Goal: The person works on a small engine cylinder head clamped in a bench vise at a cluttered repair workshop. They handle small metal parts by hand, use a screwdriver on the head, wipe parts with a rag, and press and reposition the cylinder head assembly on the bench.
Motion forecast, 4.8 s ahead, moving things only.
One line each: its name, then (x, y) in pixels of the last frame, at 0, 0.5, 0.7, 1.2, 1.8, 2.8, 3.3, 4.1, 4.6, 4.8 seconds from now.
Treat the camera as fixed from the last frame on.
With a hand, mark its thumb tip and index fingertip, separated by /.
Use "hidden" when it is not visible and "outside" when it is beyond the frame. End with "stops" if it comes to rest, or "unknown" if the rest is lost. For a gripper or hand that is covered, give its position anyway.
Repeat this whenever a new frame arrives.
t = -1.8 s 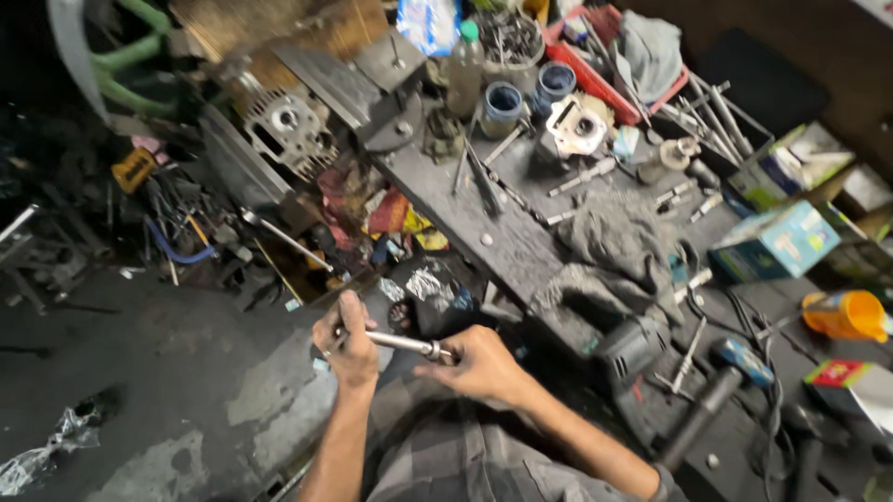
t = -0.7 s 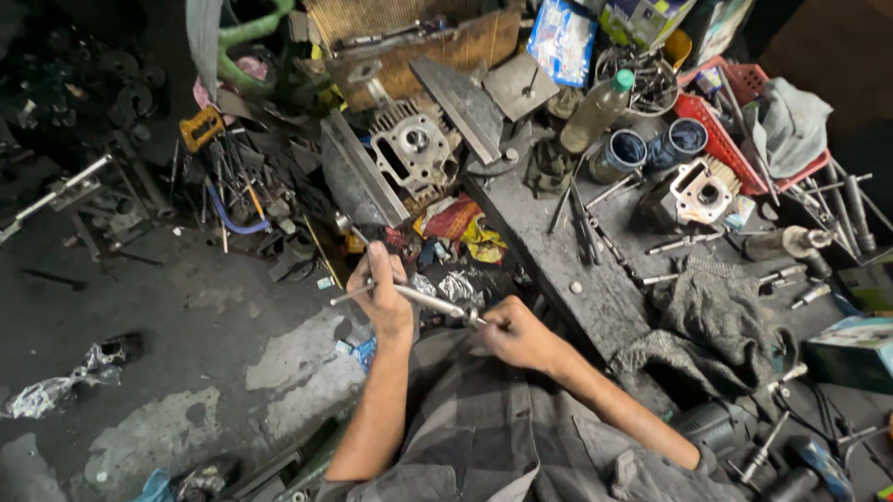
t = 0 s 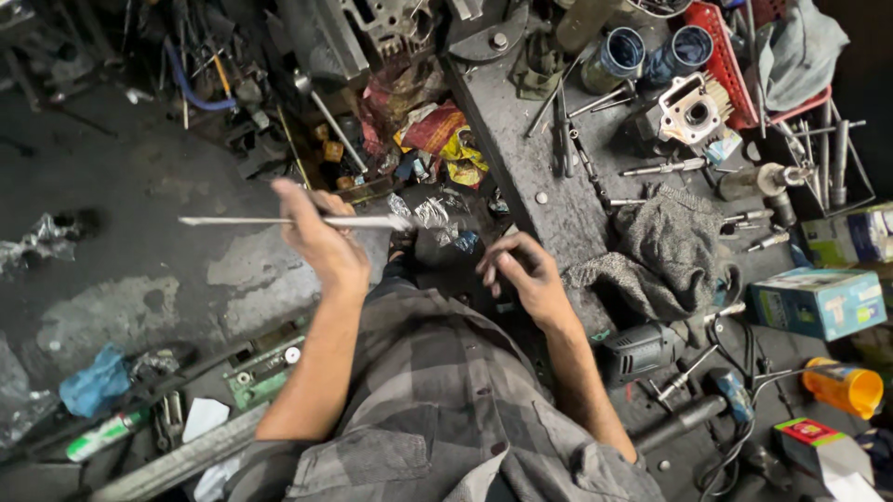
steel T-handle valve seat tool: (349, 222) (469, 288) (475, 276) (485, 181) (483, 137) (509, 159) (513, 168) (540, 223) (470, 289) (449, 290)
small steel cutter head: (502, 268) (545, 244) (562, 235) (605, 211) hidden hidden hidden hidden hidden hidden
blue cutter head: hidden hidden hidden hidden hidden hidden (842, 152) (616, 215) (517, 283) (494, 283)
left hand: (290, 184)/(326, 199) (465, 304)/(463, 281) (470, 285)/(469, 267) (479, 189)/(482, 180) (475, 141)/(477, 139) (501, 165)/(500, 162) (506, 175)/(503, 171) (540, 231)/(538, 212) (470, 300)/(470, 283) (447, 301)/(446, 285)
right hand: (499, 256)/(495, 252) (539, 244)/(533, 251) (546, 246)/(535, 253) (594, 201)/(602, 202) outside (790, 169)/(817, 153) (858, 149)/(850, 150) (607, 231)/(627, 203) (520, 290)/(520, 272) (499, 295)/(495, 272)

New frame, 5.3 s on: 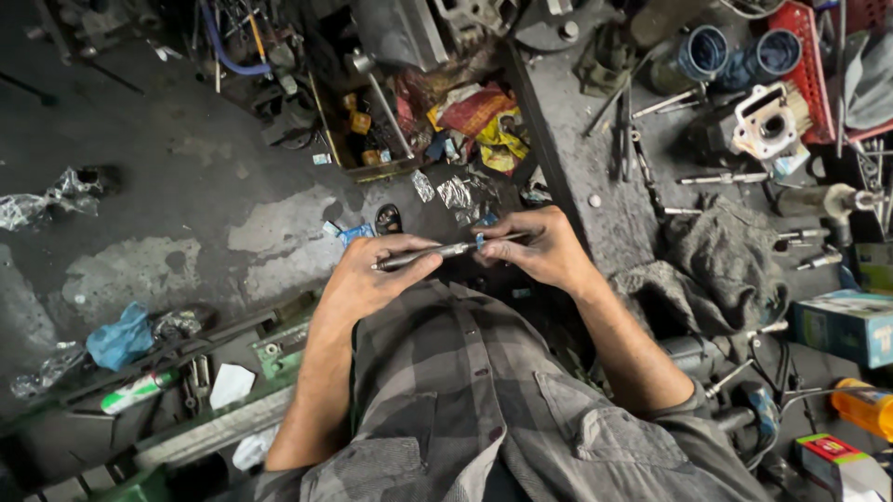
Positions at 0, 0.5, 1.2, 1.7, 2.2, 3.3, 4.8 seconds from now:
steel T-handle valve seat tool: (435, 252) (331, 156) (327, 99) (415, 95) (449, 96) (527, 11) outside
blue cutter head: (481, 241) (379, 152) (375, 106) (460, 105) (491, 103) outside outside
left hand: (434, 263)/(435, 247) (328, 160)/(333, 145) (329, 102)/(339, 85) (412, 93)/(420, 83) (449, 95)/(455, 80) (406, 63)/(423, 45) outside
right hand: (491, 250)/(487, 241) (425, 122)/(410, 181) (406, 88)/(381, 134) (494, 98)/(468, 131) (515, 84)/(497, 142) (518, 19)/outside outside

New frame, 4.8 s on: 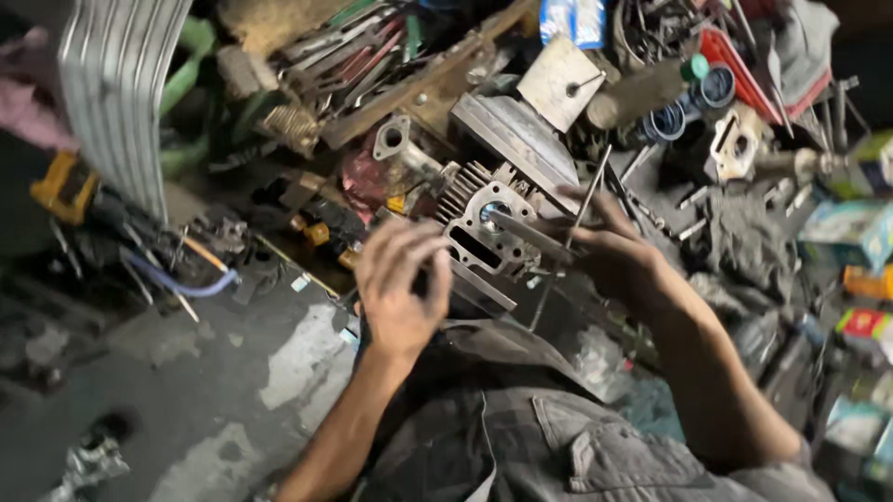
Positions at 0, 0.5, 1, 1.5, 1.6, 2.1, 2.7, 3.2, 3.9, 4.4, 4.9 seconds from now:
steel T-handle valve seat tool: (530, 236) (519, 228) (582, 264) (536, 231) (527, 228) (585, 269) (523, 227) (520, 226) (515, 225) (584, 276) (530, 235)
left hand: (455, 250)/(450, 237) (515, 331)/(493, 313) (687, 177)/(675, 156) (546, 300)/(492, 324) (522, 284)/(492, 280) (709, 194)/(682, 177) (523, 303)/(497, 301) (691, 183)/(665, 170) (522, 289)/(489, 279) (710, 191)/(673, 193) (524, 300)/(489, 323)
right hand: (576, 233)/(567, 182) (545, 261)/(525, 210) (537, 265)/(531, 239) (589, 253)/(585, 199) (550, 260)/(531, 206) (540, 263)/(531, 248) (552, 271)/(526, 198) (546, 272)/(535, 249) (542, 270)/(524, 220) (567, 256)/(562, 265) (576, 265)/(556, 205)

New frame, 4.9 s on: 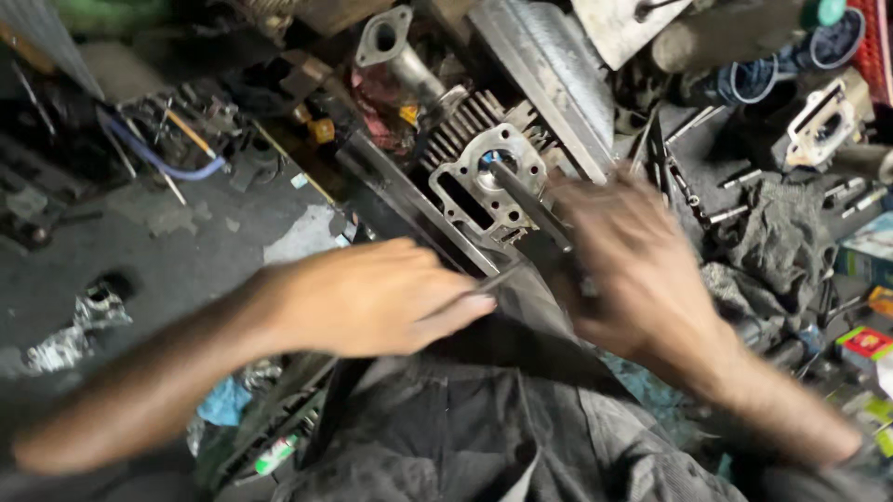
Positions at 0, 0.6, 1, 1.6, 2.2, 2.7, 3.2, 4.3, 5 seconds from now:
steel T-handle valve seat tool: (530, 205) (590, 260) (536, 207) (529, 200) (522, 193) (593, 256) (535, 201) (530, 195) (601, 235)
blue cutter head: (493, 163) (495, 163) (496, 163) (494, 163) (493, 163) (495, 163) (498, 162) (494, 162) (674, 206)
left hand: (501, 285)/(457, 298) (770, 193)/(769, 148) (551, 284)/(472, 303) (773, 186)/(733, 169) (511, 281)/(462, 287) (810, 145)/(741, 129) (544, 291)/(478, 303) (513, 301)/(442, 315) (789, 226)/(772, 207)
right hand: (578, 252)/(573, 173) (572, 205)/(554, 207) (603, 255)/(615, 210) (556, 246)/(550, 227) (546, 231)/(536, 173) (558, 233)/(544, 214) (590, 252)/(611, 176) (579, 257)/(579, 171) (584, 215)/(555, 209)

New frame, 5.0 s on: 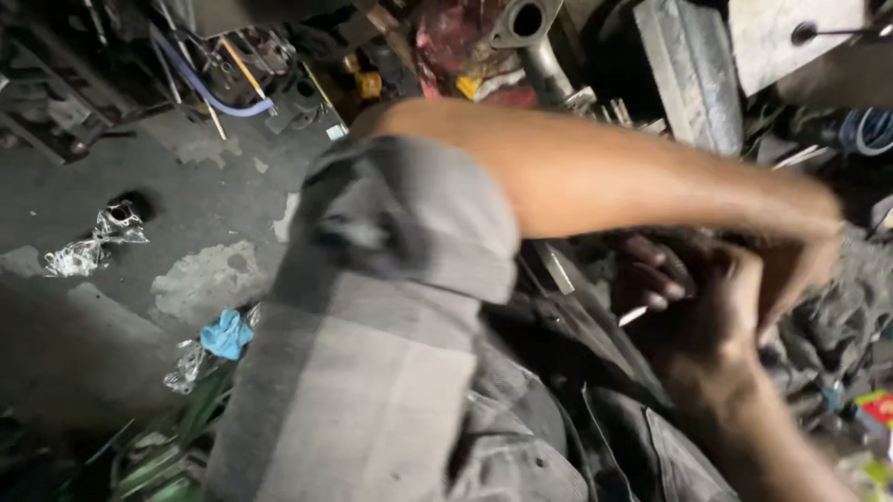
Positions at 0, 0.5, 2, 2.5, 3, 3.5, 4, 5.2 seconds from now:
steel T-handle valve seat tool: (673, 268) (859, 366) (768, 303) (759, 290) (794, 251) (799, 251) (726, 291) (547, 343)
blue cutter head: (776, 262) (883, 310) (794, 277) (787, 260) (811, 216) (808, 216) (733, 258) (576, 340)
gray knitted rag: (844, 321) (844, 321) (844, 321) (844, 321) (844, 321) (844, 321) (844, 321) (618, 331)
left hand: (879, 299)/(861, 273) outside (585, 261)/(591, 219) (569, 160)/(604, 43) (549, 182)/(552, 152) (576, 212)/(555, 186) (620, 331)/(625, 318) (546, 358)/(544, 337)
right hand: (675, 251)/(636, 235) (891, 450)/(821, 403) (733, 317)/(774, 293) (726, 304)/(756, 279) (771, 269)/(790, 241) (780, 268)/(797, 237) (708, 313)/(733, 270) (600, 269)/(613, 258)

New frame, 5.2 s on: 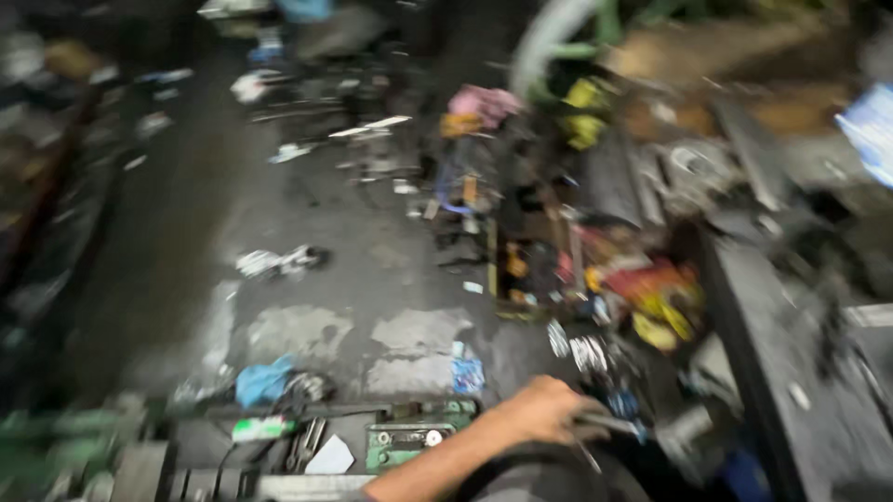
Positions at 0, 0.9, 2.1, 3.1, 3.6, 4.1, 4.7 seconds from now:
steel T-handle valve seat tool: (603, 421) hidden (641, 276) (596, 350) (620, 374) (618, 356) (645, 345)
blue cutter head: (639, 431) hidden hidden (622, 362) (650, 400) (641, 382) (674, 369)
gray knitted rag: (694, 435) (619, 295) (624, 243) (745, 361) outside stops
left hand: (596, 438)/(601, 416) (608, 316)/(611, 289) (632, 326)/(641, 300) (592, 313)/(567, 338) (622, 338)/(585, 346) (632, 309)/(592, 320) (650, 300)/(607, 317)
right hand: (681, 353)/(698, 361) (577, 314)/(587, 310) (597, 329)/(594, 313) (799, 337)/(838, 308) (751, 416)/(721, 410) (645, 388)/(614, 388) (662, 398)/(671, 375)

